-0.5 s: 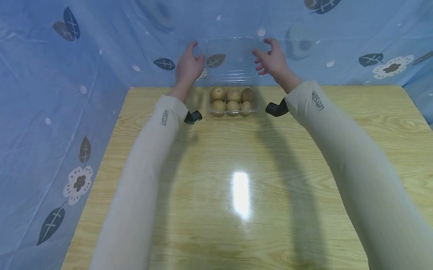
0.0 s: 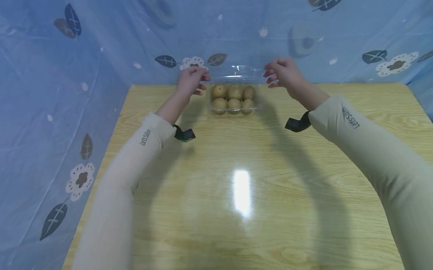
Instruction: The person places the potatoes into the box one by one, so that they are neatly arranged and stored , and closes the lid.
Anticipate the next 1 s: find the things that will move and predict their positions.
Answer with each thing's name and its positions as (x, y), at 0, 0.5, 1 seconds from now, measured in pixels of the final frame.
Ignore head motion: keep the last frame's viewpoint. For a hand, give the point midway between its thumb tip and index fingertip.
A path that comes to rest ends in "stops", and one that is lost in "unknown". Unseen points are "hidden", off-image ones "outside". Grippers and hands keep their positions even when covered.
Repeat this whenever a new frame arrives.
clear plastic box's hinged lid: (235, 73) (235, 90) (235, 93)
left hand: (207, 70) (211, 100) (212, 109)
right hand: (267, 66) (264, 103) (263, 106)

